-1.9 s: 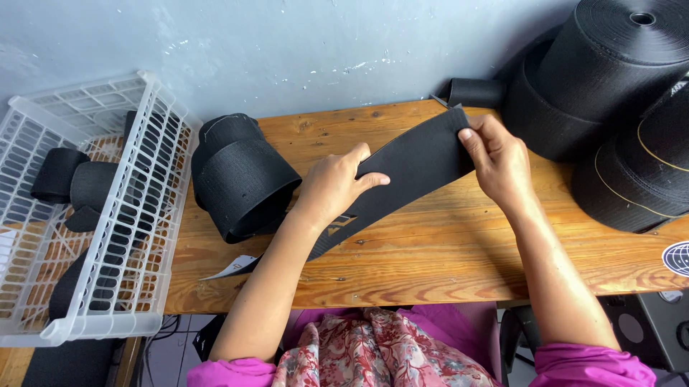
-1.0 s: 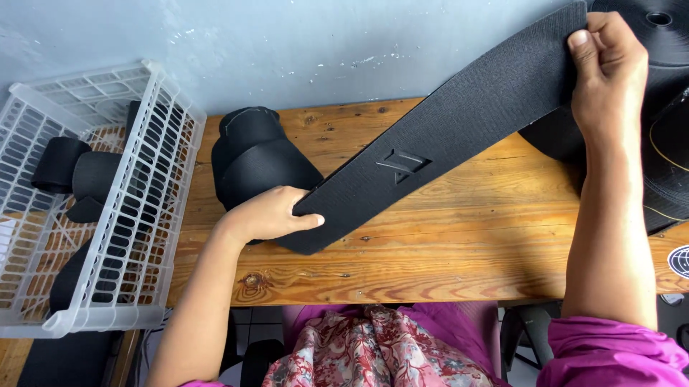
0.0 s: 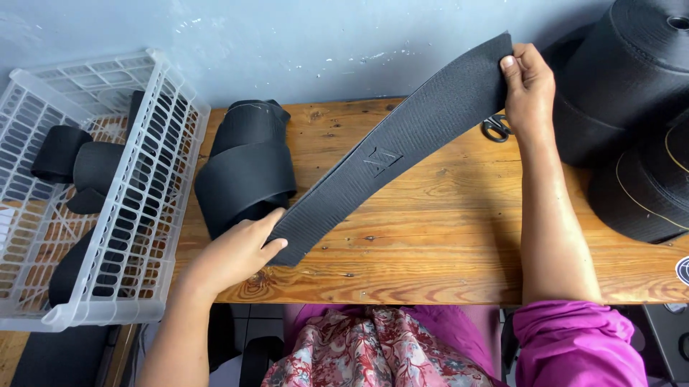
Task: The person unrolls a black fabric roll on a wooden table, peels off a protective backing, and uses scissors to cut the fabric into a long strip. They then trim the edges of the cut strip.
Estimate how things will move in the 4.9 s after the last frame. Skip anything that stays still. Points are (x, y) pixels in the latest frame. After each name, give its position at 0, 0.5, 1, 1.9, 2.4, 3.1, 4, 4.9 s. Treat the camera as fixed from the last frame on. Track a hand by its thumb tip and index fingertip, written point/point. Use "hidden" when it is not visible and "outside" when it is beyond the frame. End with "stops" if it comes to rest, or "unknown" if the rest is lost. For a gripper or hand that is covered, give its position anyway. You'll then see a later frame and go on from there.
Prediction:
black template strip with logo cutout: (383, 160) (396, 136) (391, 139) (377, 152) (397, 147) (393, 151) (397, 151) (400, 151)
loosely coiled black fabric roll: (248, 172) (250, 169) (254, 167) (256, 174) (262, 177) (255, 171) (243, 183) (249, 183)
left hand: (284, 243)/(292, 221) (280, 231)/(286, 198) (287, 225)/(297, 217) (300, 243)/(312, 231) (321, 243)/(330, 225) (312, 258)/(292, 245) (299, 325)/(270, 320) (333, 286)/(327, 250)
right hand: (506, 56)/(500, 59) (535, 20)/(536, 33) (507, 34)/(506, 29) (438, 86)/(459, 42) (348, 195)/(338, 178) (330, 216)/(336, 200) (332, 209)/(332, 198) (337, 215)/(334, 201)

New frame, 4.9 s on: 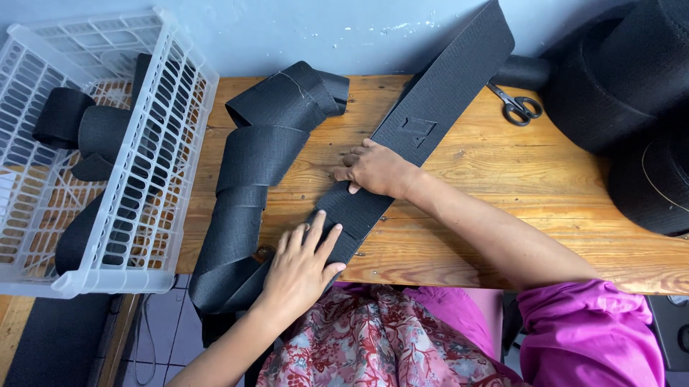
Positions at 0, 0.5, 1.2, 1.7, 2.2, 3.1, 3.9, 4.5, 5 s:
black-handled scissors: (511, 104) (511, 104) (511, 104) (511, 104) (511, 104) (511, 104) (511, 104) (513, 102) (515, 121)
left hand: (344, 265)/(338, 228) (354, 271)/(347, 230) (353, 268)/(348, 229) (352, 266)/(346, 229) (353, 267)/(348, 232) (351, 258)/(348, 231) (351, 262)/(351, 229) (355, 262)/(351, 230) (357, 260)/(351, 228)
right hand: (348, 194)/(346, 179) (349, 194)/(344, 178) (351, 193)/(333, 184) (352, 194)/(328, 190) (355, 188)/(329, 192) (359, 186)/(332, 195) (357, 182)/(329, 178) (513, 120)/(536, 111) (530, 139)/(547, 146)

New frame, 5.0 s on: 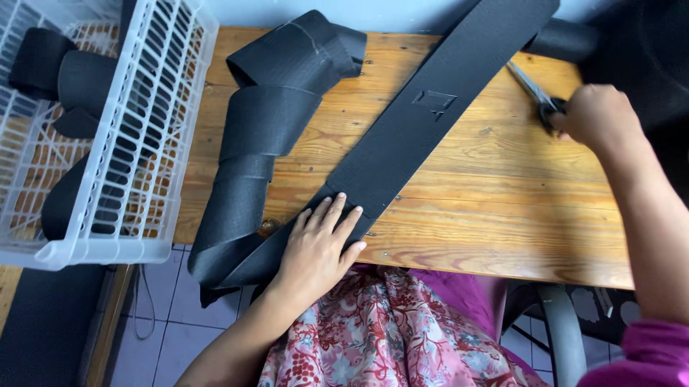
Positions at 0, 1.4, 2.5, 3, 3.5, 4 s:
black-handled scissors: (544, 101) (409, 248) stops
left hand: (362, 244)/(358, 209) (354, 250)/(358, 211) (342, 238)/(344, 209) (342, 196)/(346, 194) (338, 197)/(326, 176) (337, 196)/(318, 192)
right hand: (557, 122)/(574, 131) (413, 252)/(427, 278) (414, 264)/(439, 270) stops

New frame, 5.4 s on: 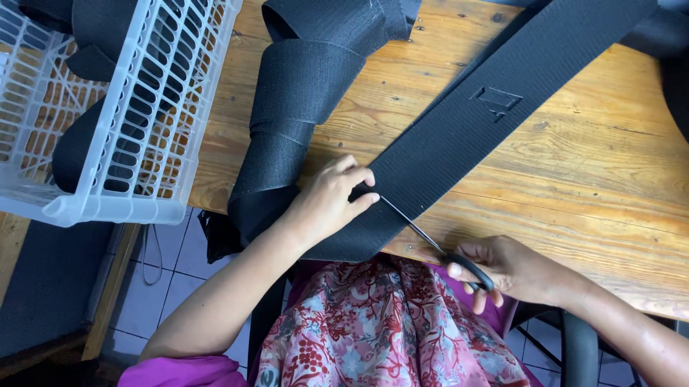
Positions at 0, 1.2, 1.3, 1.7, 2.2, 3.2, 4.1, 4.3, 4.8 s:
black template strip with logo cutout: (496, 103) (501, 116) (500, 111) (498, 111) (485, 112) stops
left hand: (377, 198)/(369, 189) (392, 221)/(377, 204) (389, 212)/(375, 194) (386, 218)/(374, 193) (385, 224)/(370, 195) (386, 225)/(379, 192) (383, 232)/(385, 191) stops
right hand: (445, 274)/(470, 285) (459, 281)/(491, 287) (454, 273)/(478, 276) (452, 272)/(476, 279) (449, 274)/(482, 277) (448, 277)/(477, 279) (446, 278)/(480, 284) (446, 277)/(479, 283) (447, 277)/(471, 286)

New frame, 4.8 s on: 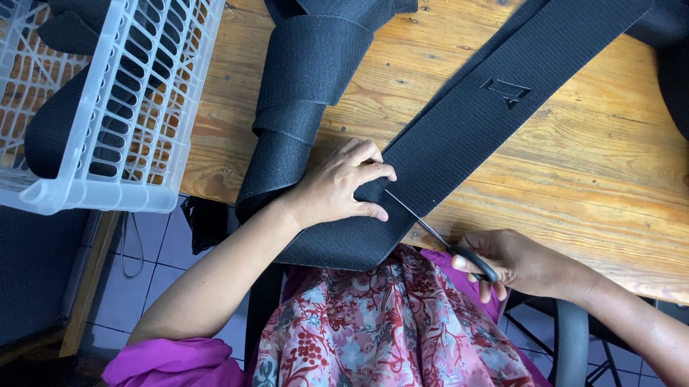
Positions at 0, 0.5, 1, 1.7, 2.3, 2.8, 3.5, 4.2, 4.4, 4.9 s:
black-handled scissors: (449, 247) (449, 249) (444, 243) (445, 243) (443, 245) (436, 239) (429, 234) (423, 227) stops
right hand: (456, 266)/(478, 275) (461, 268)/(475, 275) (449, 262)/(470, 269) (450, 264)/(473, 269) (457, 264)/(469, 271) (436, 256)/(452, 268) (434, 249)/(449, 258) (425, 244)/(441, 255) (421, 241)/(437, 253) (419, 242)/(437, 253)

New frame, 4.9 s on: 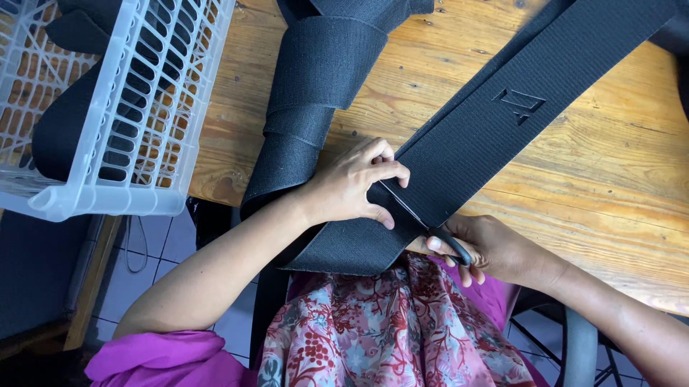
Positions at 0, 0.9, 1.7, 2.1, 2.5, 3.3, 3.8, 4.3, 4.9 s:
black template strip with logo cutout: (520, 105) (520, 105) (520, 105) (520, 105) (520, 105) (520, 105) (520, 105) (513, 98) (504, 88)
loosely coiled black fabric roll: (326, 65) (327, 62) (328, 63) (329, 63) (329, 62) (329, 64) (335, 48) (321, 58) (320, 63)
black-handled scissors: (428, 229) (426, 226) (424, 223) (421, 222) (419, 220) (604, 220) (597, 184) (603, 195) (603, 195)
left hand: (393, 234)/(401, 186) (393, 235)/(401, 186) (394, 235)/(401, 186) (393, 236)/(401, 185) (394, 238)/(401, 187) (390, 236)/(401, 193) (383, 211)/(404, 177) (379, 198)/(392, 144) (379, 192)/(369, 154)
right hand: (427, 246)/(444, 257) (425, 239)/(440, 253) (420, 235)/(434, 247) (421, 236)/(435, 249) (417, 235)/(434, 246) (604, 249)/(604, 231) (601, 217)/(616, 201) (474, 189)/(464, 147) (439, 167)/(437, 127)

